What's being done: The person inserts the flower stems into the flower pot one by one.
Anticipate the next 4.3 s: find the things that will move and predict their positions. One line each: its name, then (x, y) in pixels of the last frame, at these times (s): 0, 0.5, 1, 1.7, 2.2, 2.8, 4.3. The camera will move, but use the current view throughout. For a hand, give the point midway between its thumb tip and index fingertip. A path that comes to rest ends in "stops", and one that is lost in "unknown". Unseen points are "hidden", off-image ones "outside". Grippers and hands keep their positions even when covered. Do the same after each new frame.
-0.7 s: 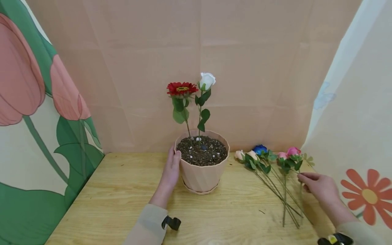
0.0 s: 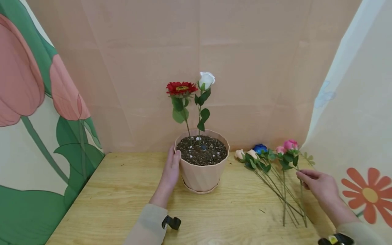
deep pink rose: (298, 170) (293, 168) (290, 170) (290, 155) (285, 133) (270, 109) (220, 100)
right hand: (307, 171) (301, 170) (296, 172) (298, 158) (289, 138) (272, 118) (223, 108)

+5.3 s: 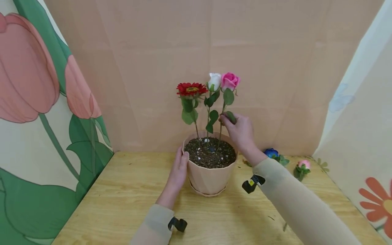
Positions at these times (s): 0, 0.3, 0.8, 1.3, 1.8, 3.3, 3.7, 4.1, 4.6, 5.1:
right hand: (228, 117) (227, 118) (227, 120) (226, 120) (226, 123) (224, 132) (224, 133) (224, 133) (225, 132) (241, 132)

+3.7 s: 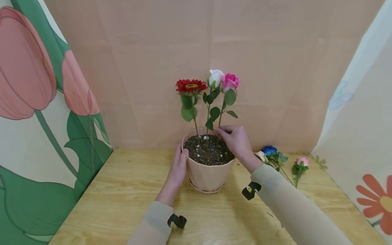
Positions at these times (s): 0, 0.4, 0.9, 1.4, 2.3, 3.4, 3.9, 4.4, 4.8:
right hand: (224, 131) (223, 131) (224, 129) (240, 129) (295, 146) (300, 169) (298, 172) (298, 174) (297, 176)

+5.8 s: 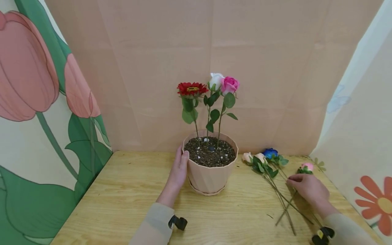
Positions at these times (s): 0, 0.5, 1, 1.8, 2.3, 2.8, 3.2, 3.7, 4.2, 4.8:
light pink rose: (298, 189) (295, 187) (295, 187) (295, 187) (293, 189) (293, 188) (297, 179) (298, 160) (295, 137) (287, 101)
right hand: (295, 180) (297, 173) (295, 172) (298, 178) (300, 187) (301, 188) (304, 179) (304, 163) (299, 142) (285, 114)

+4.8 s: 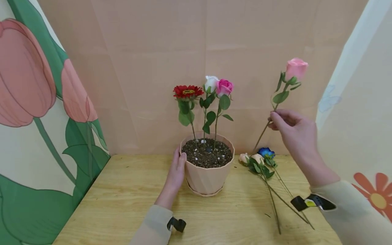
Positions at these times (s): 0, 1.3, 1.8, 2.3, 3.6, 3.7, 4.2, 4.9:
light pink rose: (279, 102) (236, 109) (235, 112) (235, 113) (235, 113) (235, 113) (233, 114) (231, 112)
right hand: (278, 114) (240, 115) (238, 118) (238, 120) (234, 129) (233, 132) (232, 137) (231, 139)

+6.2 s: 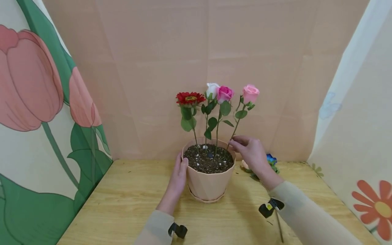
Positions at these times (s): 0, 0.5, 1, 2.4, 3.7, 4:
blue rose: (276, 170) (276, 170) (276, 170) (276, 170) (281, 177) (284, 177)
right hand: (238, 141) (257, 144) (275, 157) (294, 185) (292, 188) (296, 188)

